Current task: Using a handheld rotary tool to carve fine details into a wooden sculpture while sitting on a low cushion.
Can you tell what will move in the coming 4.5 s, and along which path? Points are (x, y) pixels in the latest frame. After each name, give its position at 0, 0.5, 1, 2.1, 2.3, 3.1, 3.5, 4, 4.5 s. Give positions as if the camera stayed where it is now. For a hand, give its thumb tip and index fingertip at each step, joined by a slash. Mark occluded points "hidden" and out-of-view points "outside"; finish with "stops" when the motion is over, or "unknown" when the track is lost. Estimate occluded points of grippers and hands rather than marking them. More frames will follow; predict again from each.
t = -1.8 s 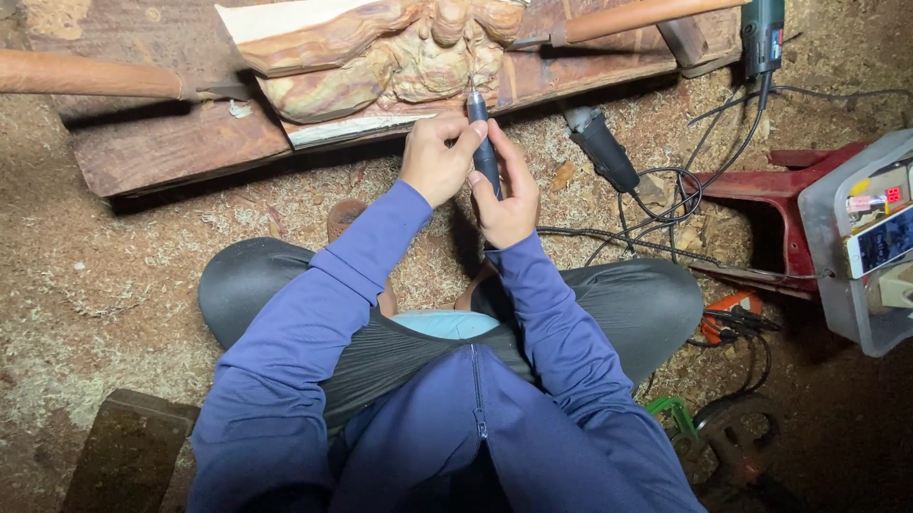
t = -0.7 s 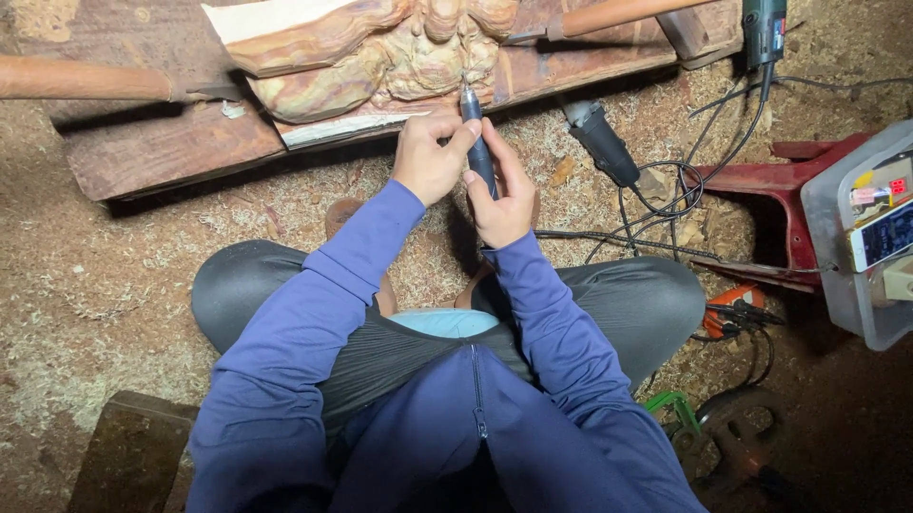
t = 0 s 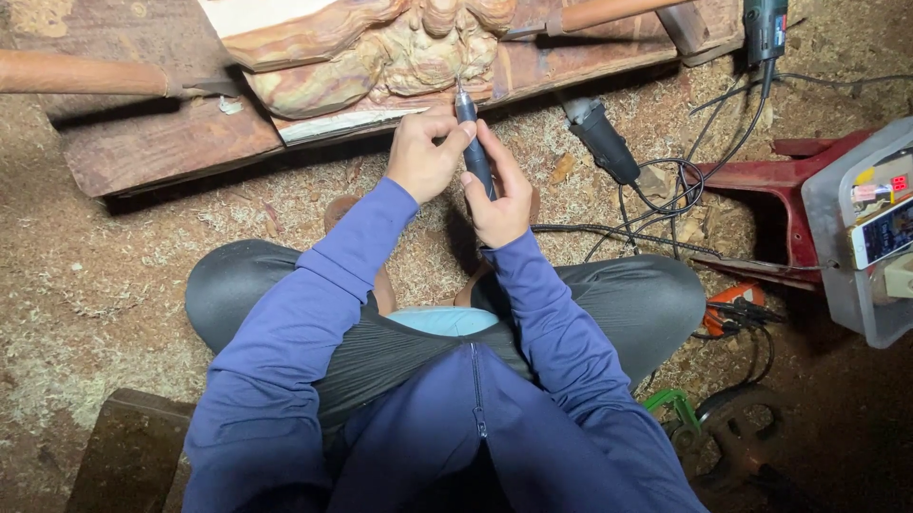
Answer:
dark pen-shaped rotary carving tool: (474, 147) (461, 148) (452, 134) (433, 148) (433, 147) (420, 120) stops
left hand: (471, 127)/(473, 146) (454, 123)/(452, 146) (443, 114)/(442, 138) (430, 133)/(438, 138) (429, 131)/(437, 135) (412, 96)/(421, 100) stops
right hand: (467, 170)/(485, 126) (458, 172)/(459, 123) (450, 160)/(450, 109) (427, 172)/(435, 126) (426, 171)/(435, 123) (415, 147)/(407, 88) stops

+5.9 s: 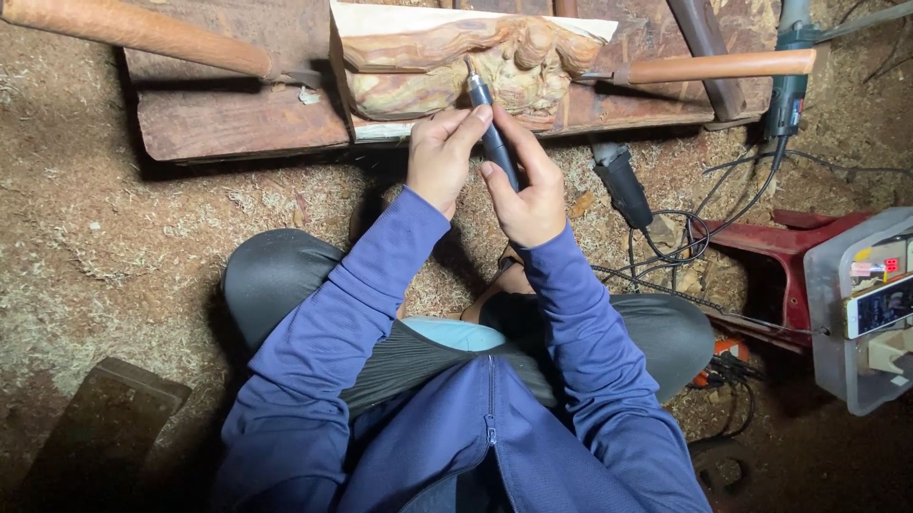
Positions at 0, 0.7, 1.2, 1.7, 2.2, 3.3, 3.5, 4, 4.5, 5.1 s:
dark pen-shaped rotary carving tool: (492, 137) (488, 145) (489, 151) (486, 148) (488, 151) (488, 148) (486, 144) (488, 144) (500, 165) (500, 148)
left hand: (486, 117)/(490, 120) (483, 122)/(488, 125) (480, 127)/(485, 130) (481, 125)/(486, 130) (483, 128)/(487, 134) (482, 126)/(486, 132) (480, 122)/(485, 129) (482, 121)/(487, 124) (499, 137)/(499, 141) (496, 117)/(493, 119)
right hand: (488, 161)/(494, 107) (486, 168)/(492, 117) (486, 172)/(493, 123) (484, 171)/(493, 122) (485, 174)/(496, 127) (482, 168)/(497, 122) (479, 167)/(495, 117) (482, 166)/(496, 115) (496, 189)/(510, 138) (498, 176)/(502, 119)

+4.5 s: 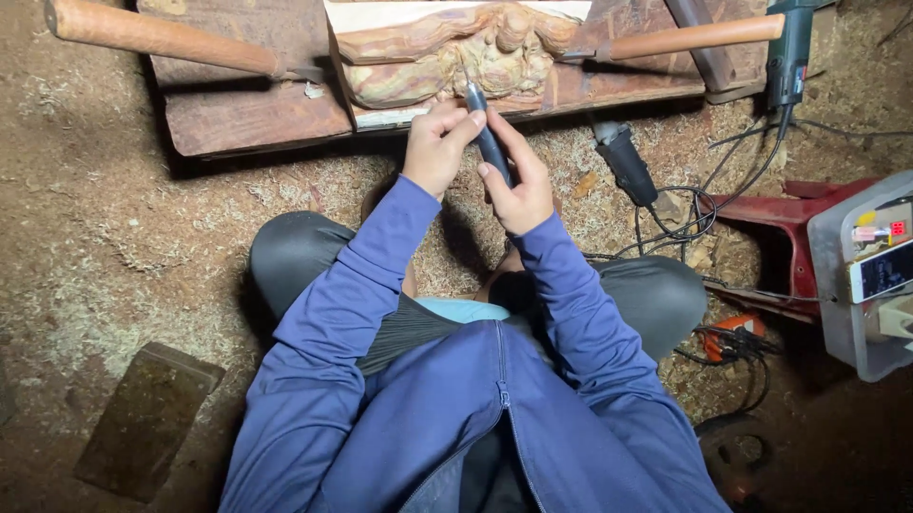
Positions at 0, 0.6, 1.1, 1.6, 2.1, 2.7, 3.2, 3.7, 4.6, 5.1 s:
dark pen-shaped rotary carving tool: (488, 140) (486, 124) (483, 125) (479, 124) (481, 118) (477, 127) (471, 128) (476, 128) (482, 133) (493, 147)
left hand: (486, 114)/(488, 119) (482, 96)/(481, 98) (478, 96)/(472, 95) (477, 97)/(470, 93) (481, 93)/(472, 90) (469, 100)/(466, 95) (462, 102)/(461, 100) (471, 100)/(470, 96) (476, 103)/(477, 108) (494, 122)/(496, 126)
right hand: (485, 162)/(493, 113) (484, 148)/(483, 95) (483, 151)/(480, 100) (480, 153)/(478, 100) (483, 147)/(483, 96) (478, 155)/(473, 102) (475, 155)/(469, 104) (479, 155)/(476, 103) (478, 155)/(485, 104) (487, 168)/(509, 121)

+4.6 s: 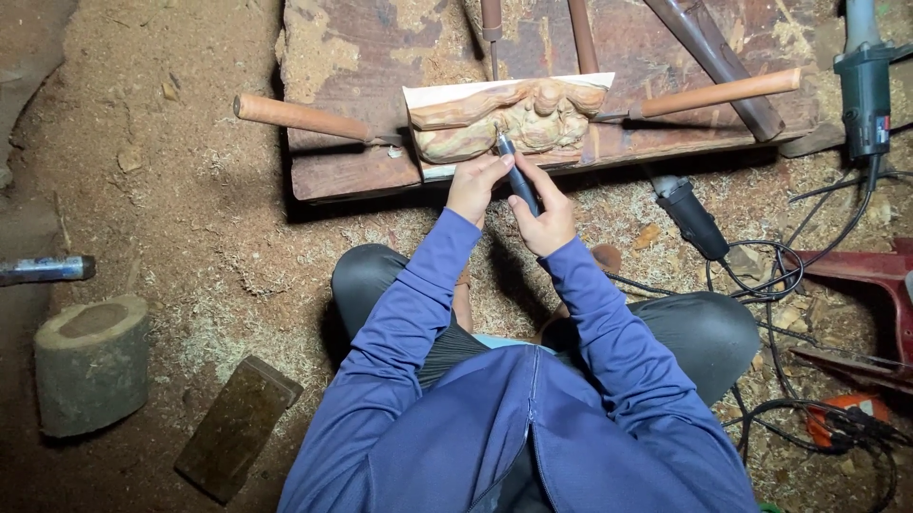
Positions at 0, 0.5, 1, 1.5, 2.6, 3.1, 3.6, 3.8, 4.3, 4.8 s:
dark pen-shaped rotary carving tool: (518, 178) (527, 189) (550, 176) (532, 166) (536, 169) stops
left hand: (515, 156)/(516, 160) (529, 170)/(531, 174) (553, 159)/(558, 162) (535, 148)/(541, 147) (540, 155)/(546, 157) stops
right hand: (512, 195)/(516, 154) (520, 207)/(538, 168) (538, 201)/(565, 156) (529, 185)/(557, 143) stops

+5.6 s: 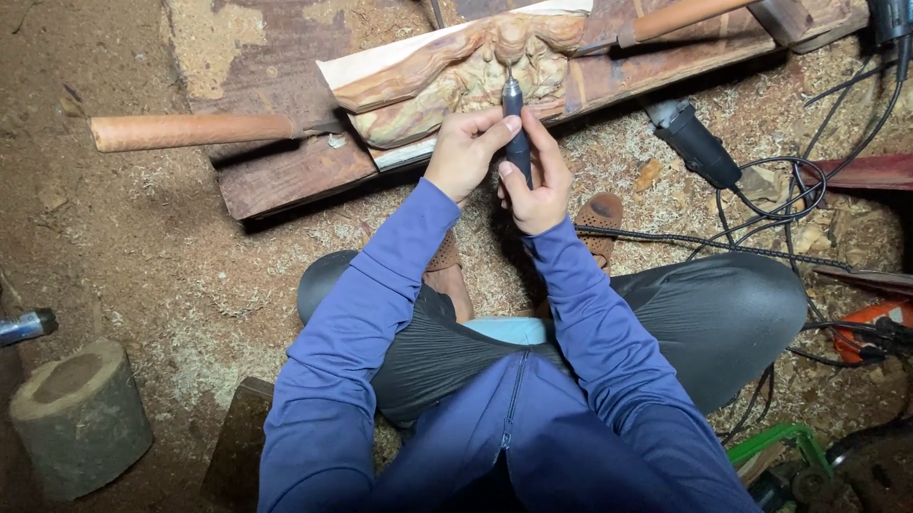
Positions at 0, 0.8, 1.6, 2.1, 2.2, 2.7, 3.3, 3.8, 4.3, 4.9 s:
dark pen-shaped rotary carving tool: (516, 138) (520, 138) (531, 141) (524, 132) (526, 132) (531, 130) (522, 133) (528, 131) stops
left hand: (515, 124)/(522, 117) (525, 123)/(533, 116) (532, 123)/(539, 114) (526, 116)/(533, 113) (525, 116)/(532, 115) (529, 114)/(537, 110) (510, 117)/(519, 113) (525, 115)/(532, 130) (530, 114)/(527, 139) (532, 118)/(543, 114)

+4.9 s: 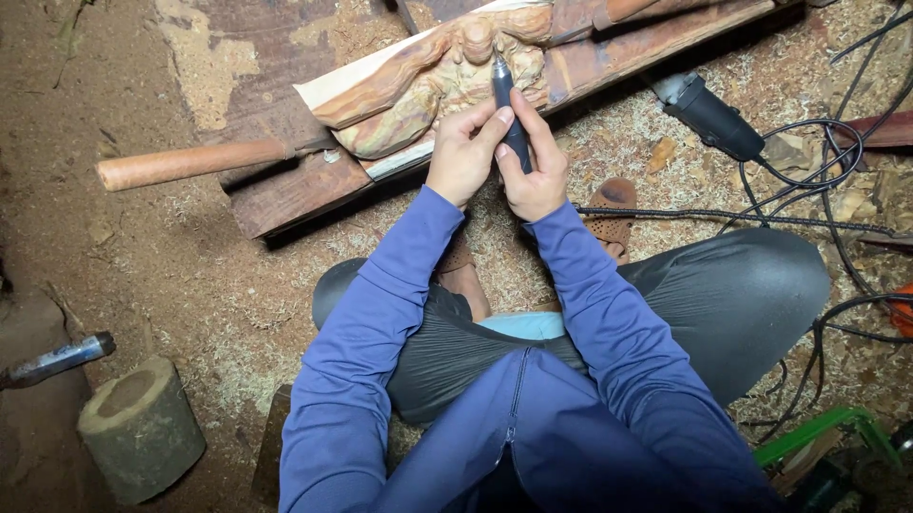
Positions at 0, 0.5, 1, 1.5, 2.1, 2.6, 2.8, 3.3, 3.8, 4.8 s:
dark pen-shaped rotary carving tool: (511, 121) (511, 121) (510, 139) (475, 131) (475, 130) stops
left hand: (508, 113)/(521, 107) (509, 113)/(522, 106) (512, 128)/(517, 118) (472, 119)/(479, 113) (473, 115)/(479, 109) (476, 115)/(482, 108) (474, 113)/(482, 107) (477, 114)/(485, 111) stops
right hand: (505, 144)/(517, 97) (506, 144)/(519, 95) (499, 173)/(530, 109) (468, 166)/(484, 104) (471, 166)/(483, 103) (476, 164)/(488, 103) (478, 164)/(489, 105) (484, 162)/(495, 104) (474, 161)/(487, 104) (476, 163)/(487, 106)

